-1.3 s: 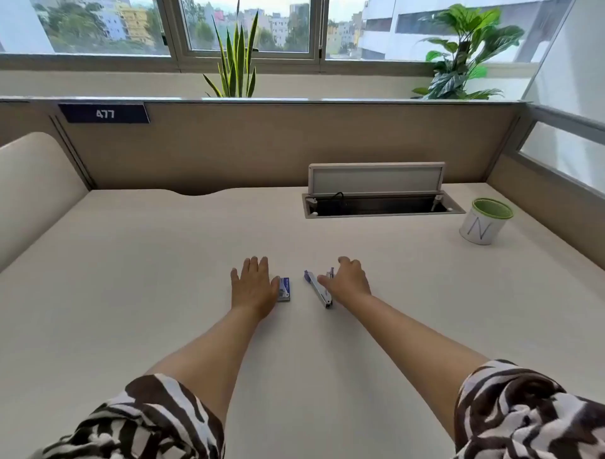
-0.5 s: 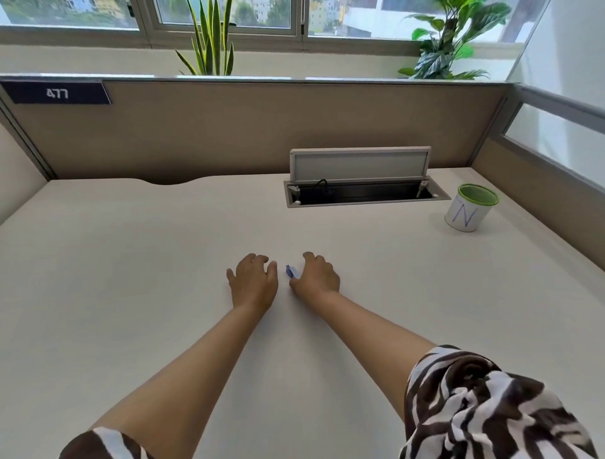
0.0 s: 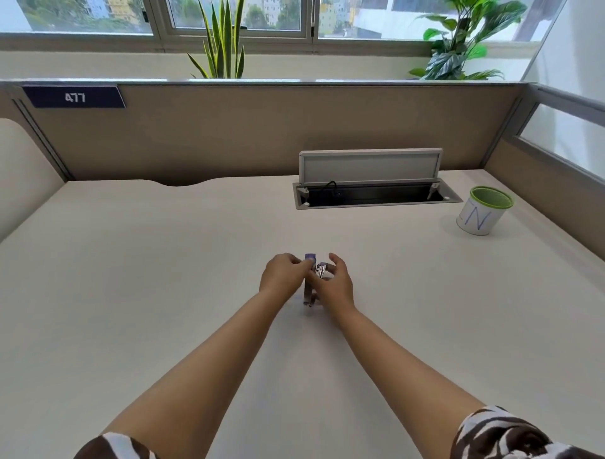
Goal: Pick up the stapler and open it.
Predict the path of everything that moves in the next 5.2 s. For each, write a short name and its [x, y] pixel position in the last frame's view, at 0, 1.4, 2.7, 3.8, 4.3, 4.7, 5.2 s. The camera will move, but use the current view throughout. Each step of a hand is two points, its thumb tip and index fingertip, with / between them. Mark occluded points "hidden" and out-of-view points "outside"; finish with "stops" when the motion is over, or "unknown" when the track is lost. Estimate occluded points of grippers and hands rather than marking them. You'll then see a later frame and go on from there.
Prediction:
blue and silver stapler: [313, 279] [314, 286] [315, 289] [313, 283] [303, 292] [296, 308] [303, 296]
left hand: [312, 259]/[305, 272] [315, 255]/[309, 270] [320, 253]/[309, 258] [264, 297]/[267, 284] [273, 303]/[280, 300] [312, 276]/[309, 312] [323, 273]/[300, 299]
right hand: [302, 269]/[326, 253] [306, 270]/[297, 272] [307, 265]/[299, 262] [339, 271]/[336, 261] [336, 276]/[329, 263] [322, 287]/[315, 273] [328, 274]/[316, 271]

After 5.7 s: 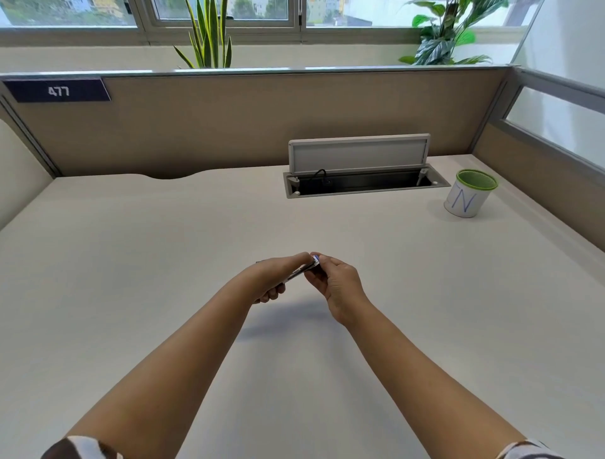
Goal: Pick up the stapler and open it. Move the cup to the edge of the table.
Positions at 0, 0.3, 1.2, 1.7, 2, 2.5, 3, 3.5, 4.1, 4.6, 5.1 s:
blue and silver stapler: [294, 274] [295, 275] [317, 273] [293, 264] [303, 248] [288, 290] [299, 302] [306, 300] [312, 287] [305, 292] [311, 294]
left hand: [314, 260]/[290, 281] [307, 264]/[289, 280] [310, 285]/[311, 288] [304, 262]/[303, 246] [299, 262]/[297, 266] [292, 274]/[303, 279] [303, 284]/[310, 295] [307, 289]/[307, 296] [302, 288]/[297, 299] [304, 289]/[300, 285] [308, 290]/[308, 283]
right hand: [318, 258]/[306, 256] [318, 260]/[308, 258] [329, 265]/[323, 260] [324, 258]/[317, 249] [338, 250]/[318, 247] [338, 270]/[326, 263] [357, 281]/[347, 266] [359, 278]/[348, 268] [365, 286]/[355, 272] [373, 291]/[378, 280] [376, 270]/[389, 266]

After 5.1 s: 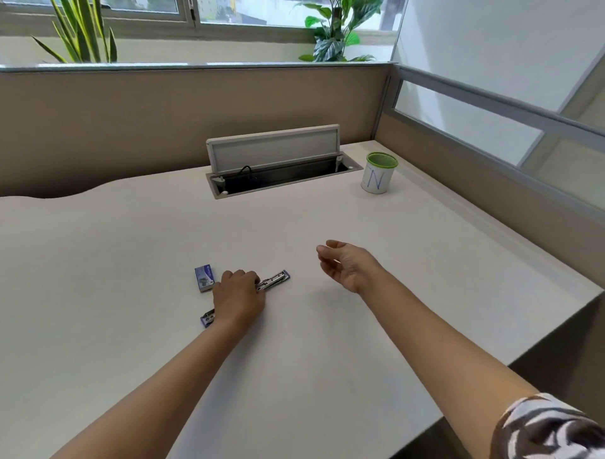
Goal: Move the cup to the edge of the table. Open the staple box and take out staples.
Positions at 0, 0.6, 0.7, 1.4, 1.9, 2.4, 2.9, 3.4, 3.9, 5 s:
blue and silver stapler: [261, 287] [245, 303] stops
small blue staple box: [204, 277] [204, 277] [204, 277] [204, 277] [204, 277] [204, 277] [204, 277] [206, 277] [216, 268] [236, 251]
left hand: [257, 285]/[255, 279] [333, 236]/[327, 226] [346, 227]/[339, 217] [349, 217]/[342, 211] [346, 217]/[339, 212] [341, 229]/[335, 224] [260, 269]/[258, 262] [204, 283]/[193, 259] [238, 269]/[215, 269] [228, 252]/[226, 251]
right hand: [317, 251]/[328, 244] [360, 202]/[367, 194] [374, 188]/[382, 179] [391, 151]/[397, 144] [389, 150]/[393, 144] [363, 155]/[366, 151] [284, 221]/[287, 215] [244, 272]/[244, 267] [237, 285]/[240, 265] [249, 263]/[248, 249]

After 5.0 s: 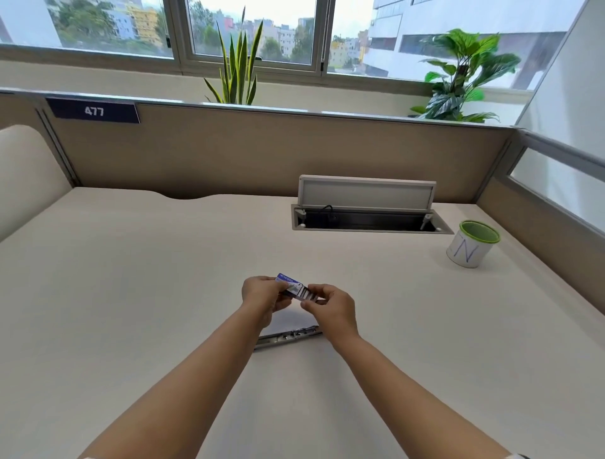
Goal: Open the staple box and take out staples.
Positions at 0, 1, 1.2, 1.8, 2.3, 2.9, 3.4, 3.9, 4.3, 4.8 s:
left hand: [286, 286]/[285, 284] [286, 293]/[283, 287] [287, 295]/[285, 287] [285, 301]/[287, 296] [289, 304]/[292, 300] [291, 304]/[296, 299] [296, 304]/[298, 299] [290, 303]/[293, 296] stops
right hand: [302, 303]/[305, 289] [308, 297]/[302, 292] [308, 298]/[304, 297] [300, 300]/[296, 296] [307, 312]/[305, 311] [312, 302]/[302, 299] [302, 299]/[295, 294] [301, 315]/[302, 310] [308, 316]/[306, 314] [303, 301]/[305, 303]

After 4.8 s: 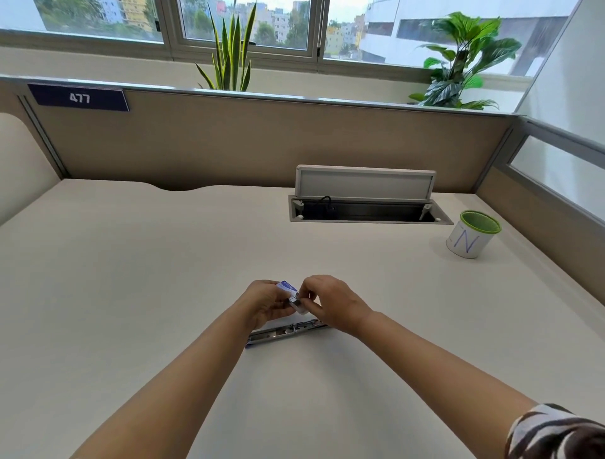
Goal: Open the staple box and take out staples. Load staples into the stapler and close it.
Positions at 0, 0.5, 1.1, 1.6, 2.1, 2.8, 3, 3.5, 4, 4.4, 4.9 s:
blue and silver stapler: [287, 331] [287, 331] [287, 331] [287, 331] [287, 331] [287, 331] [287, 331] [287, 331] [287, 331] [287, 331] [315, 323]
small blue staple box: [289, 292] [290, 291] [294, 292] [287, 286] [290, 283] [292, 283] [291, 283] [297, 286] [339, 281] [383, 301] [382, 302]
left hand: [290, 300]/[293, 293] [289, 298]/[292, 290] [292, 296]/[292, 288] [284, 288]/[280, 275] [293, 290]/[287, 274] [297, 291]/[291, 273] [296, 290]/[290, 275] [301, 294]/[301, 282] [302, 291]/[299, 274] [300, 307]/[305, 300] [307, 320]/[303, 312]
right hand: [303, 296]/[304, 297] [302, 298]/[300, 294] [310, 296]/[307, 295] [295, 310]/[307, 291] [291, 300]/[305, 291] [291, 295]/[306, 289] [293, 298]/[302, 292] [298, 293]/[303, 262] [334, 295]/[339, 270] [378, 315]/[384, 292] [352, 274]/[357, 272]

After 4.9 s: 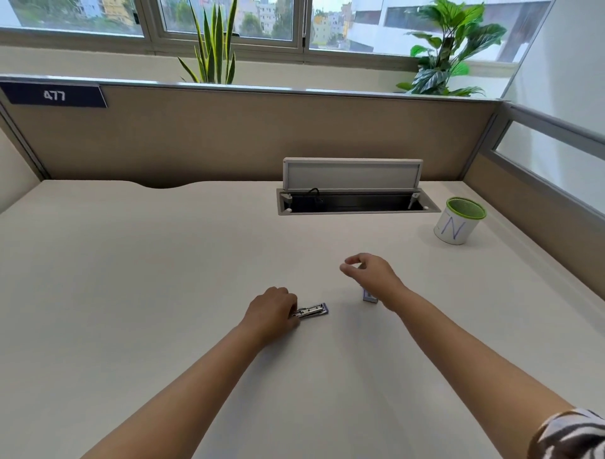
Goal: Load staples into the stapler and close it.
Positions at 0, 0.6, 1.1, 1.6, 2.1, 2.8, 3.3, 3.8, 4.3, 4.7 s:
blue and silver stapler: [301, 313] [280, 297] [233, 312] [242, 308] [251, 301] [247, 300] [245, 295] [247, 293] [249, 290] [245, 288]
small strip of metal staples: hidden hidden hidden hidden hidden [282, 270] [275, 280] hidden hidden hidden
left hand: [296, 312]/[293, 305] [285, 297]/[279, 295] [268, 271]/[269, 302] [268, 284]/[275, 303] [267, 280]/[271, 283] [267, 275]/[273, 275] [266, 273]/[270, 272] [264, 272]/[267, 271] [259, 272]/[260, 276] [259, 273]/[260, 279]
right hand: [340, 265]/[345, 262] [309, 278]/[306, 290] [276, 266]/[273, 280] [285, 267]/[281, 283] [303, 273]/[296, 282] [283, 269]/[285, 267] [277, 279]/[273, 273] [282, 283]/[275, 264] [273, 305]/[271, 289] [280, 296]/[277, 279]

